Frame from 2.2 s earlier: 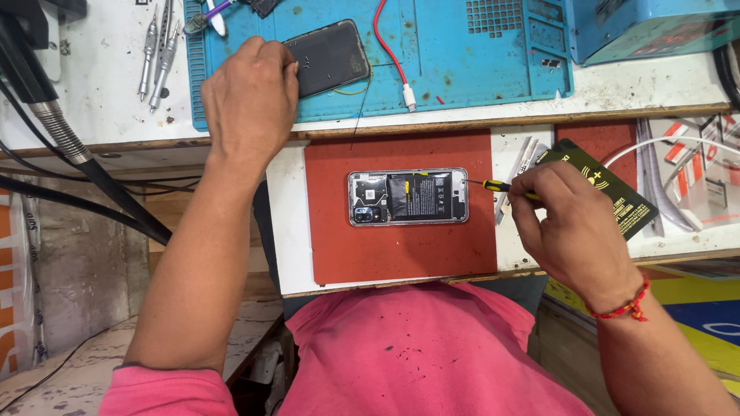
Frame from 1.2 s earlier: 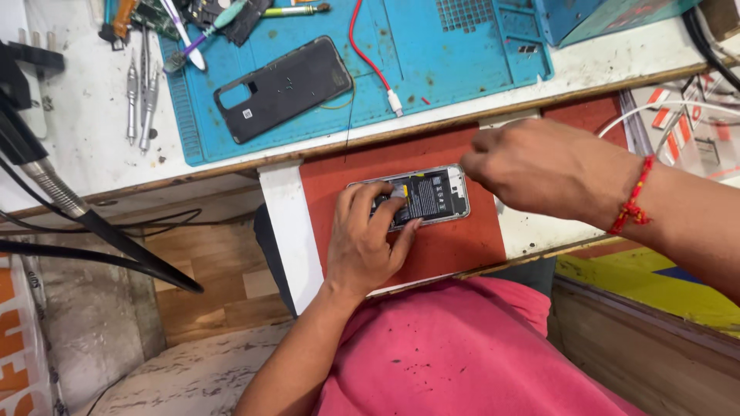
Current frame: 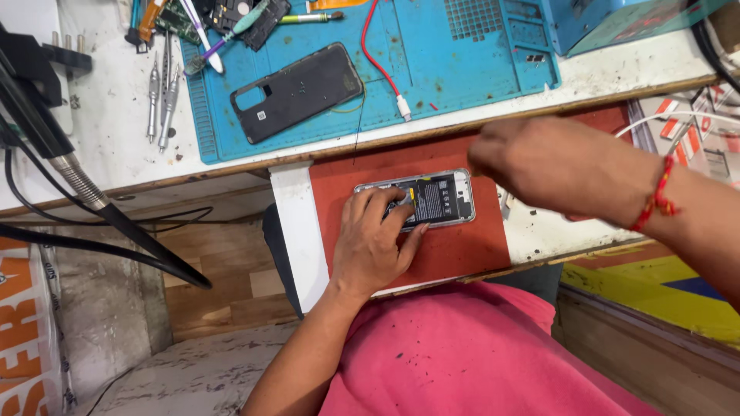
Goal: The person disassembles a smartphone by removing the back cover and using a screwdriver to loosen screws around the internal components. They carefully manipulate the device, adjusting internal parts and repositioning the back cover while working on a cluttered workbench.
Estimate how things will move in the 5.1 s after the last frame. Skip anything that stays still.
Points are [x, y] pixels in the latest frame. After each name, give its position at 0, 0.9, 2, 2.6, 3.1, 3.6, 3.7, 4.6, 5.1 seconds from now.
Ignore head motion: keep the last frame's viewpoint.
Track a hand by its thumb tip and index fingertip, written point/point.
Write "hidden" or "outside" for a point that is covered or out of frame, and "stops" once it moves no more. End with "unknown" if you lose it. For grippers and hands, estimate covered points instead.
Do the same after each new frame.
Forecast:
yellow and black screwdriver: hidden [479, 171] [546, 204] [552, 191] [515, 188] [515, 188] [514, 186] [495, 186] [506, 172]
left hand: [423, 228]/[410, 208] [459, 226]/[446, 177] [449, 178]/[444, 174] [451, 195]/[440, 177] outside outside/[502, 372] [525, 412]/[511, 351] [442, 233]/[420, 190] [444, 227]/[425, 184]
right hand: [493, 171]/[489, 155] [489, 173]/[491, 159] [550, 210]/[564, 204] [551, 193]/[591, 174] [504, 187]/[554, 189] [504, 190]/[554, 188] [506, 190]/[557, 188] [482, 195]/[521, 187] [485, 185]/[514, 179]

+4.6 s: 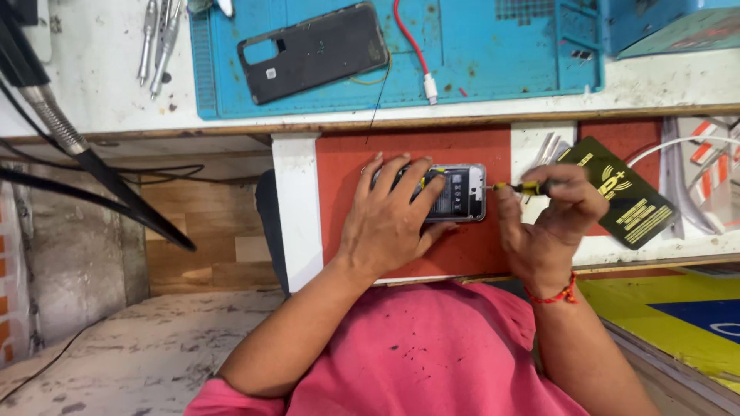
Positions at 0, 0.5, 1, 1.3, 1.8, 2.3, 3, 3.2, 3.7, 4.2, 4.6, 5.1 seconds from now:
yellow and black screwdriver: [523, 187] [536, 173] [530, 181] [559, 177] [522, 185] [530, 182] [534, 188] [533, 191] [520, 192] [521, 191] [524, 187] [518, 191]
right hand: [504, 194]/[553, 192] [509, 184]/[545, 182] [509, 185]/[548, 171] [527, 186]/[541, 165] [522, 193]/[517, 177] [534, 196]/[529, 178] [529, 201]/[531, 190] [527, 203]/[531, 189] [527, 200]/[520, 192] [526, 206]/[517, 196] [519, 205]/[518, 189] [521, 203]/[515, 175]

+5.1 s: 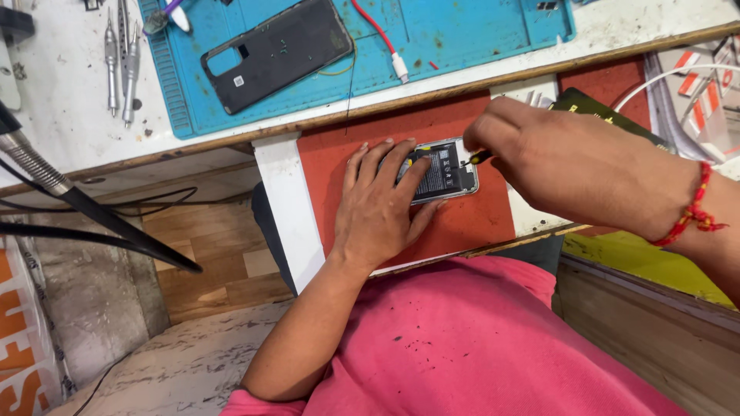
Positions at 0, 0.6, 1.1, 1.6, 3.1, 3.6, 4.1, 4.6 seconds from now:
yellow and black screwdriver: [491, 151] [490, 153] [534, 158] [532, 156] [494, 164] [494, 145] [511, 136] [506, 139]
right hand: [496, 163]/[486, 135] [497, 163]/[491, 147] [532, 165]/[538, 150] [530, 162]/[538, 148] [502, 172]/[501, 155] [496, 151]/[509, 133] [489, 157]/[508, 133] [489, 161]/[504, 130]

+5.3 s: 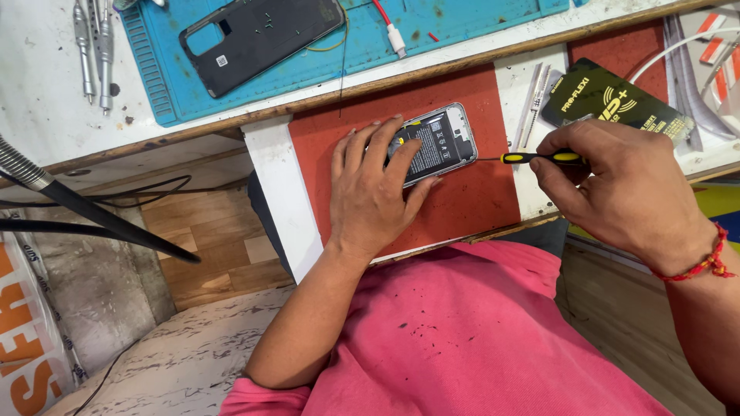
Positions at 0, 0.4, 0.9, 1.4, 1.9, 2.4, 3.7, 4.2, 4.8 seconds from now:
yellow and black screwdriver: [543, 157] [537, 158] [510, 153] [508, 151] [504, 154] [505, 145] [573, 136] [547, 149] [536, 149]
right hand: [538, 164]/[547, 155] [527, 166]/[538, 159] [507, 166]/[535, 161] [524, 175]/[516, 161] [522, 164]/[504, 155] [502, 159]/[500, 147] [554, 142]/[584, 128] [540, 149]/[605, 144] [528, 148]/[586, 147]

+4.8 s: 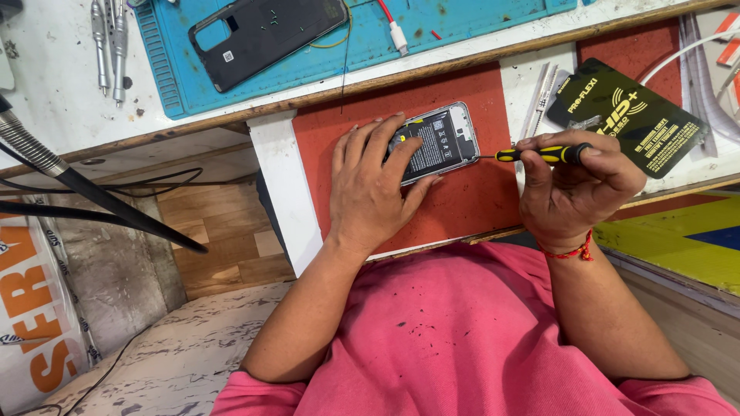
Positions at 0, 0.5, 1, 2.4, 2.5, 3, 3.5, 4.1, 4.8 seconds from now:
yellow and black screwdriver: [538, 154] [531, 158] [509, 148] [519, 142] [515, 146] [501, 152] [489, 156] [480, 153] hidden
right hand: [530, 152]/[589, 154] [513, 161]/[575, 159] [488, 162]/[534, 151] [516, 150]/[526, 134] [515, 155]/[524, 140] [506, 168]/[529, 155] [510, 166]/[512, 150] [496, 170]/[502, 152] [503, 170]/[490, 138]

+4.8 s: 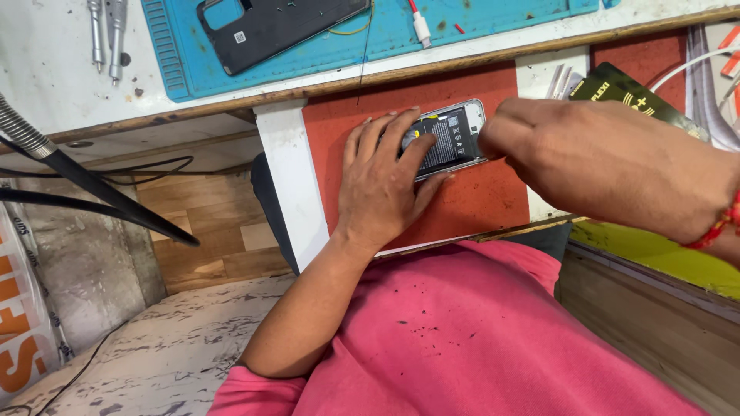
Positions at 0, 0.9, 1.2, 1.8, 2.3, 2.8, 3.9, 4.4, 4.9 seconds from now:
opened smartphone with exposed battery: [425, 142] [425, 142] [425, 142] [424, 153] [422, 164] [468, 170] [426, 177] [422, 178] [417, 179]
yellow and black screwdriver: hidden hidden [510, 144] [598, 168] [583, 171] stops
left hand: [449, 178]/[430, 136] [446, 175]/[430, 133] [447, 176]/[430, 134] [428, 189]/[401, 120] [419, 170]/[403, 153] [461, 204]/[485, 183] [417, 187]/[409, 165] [415, 191]/[406, 167] [413, 182]/[402, 169]
right hand: [527, 167]/[514, 135] [519, 154]/[504, 133] [518, 152]/[524, 125] [592, 177]/[612, 169] [534, 165]/[511, 146] [540, 138]/[511, 118] outside unknown

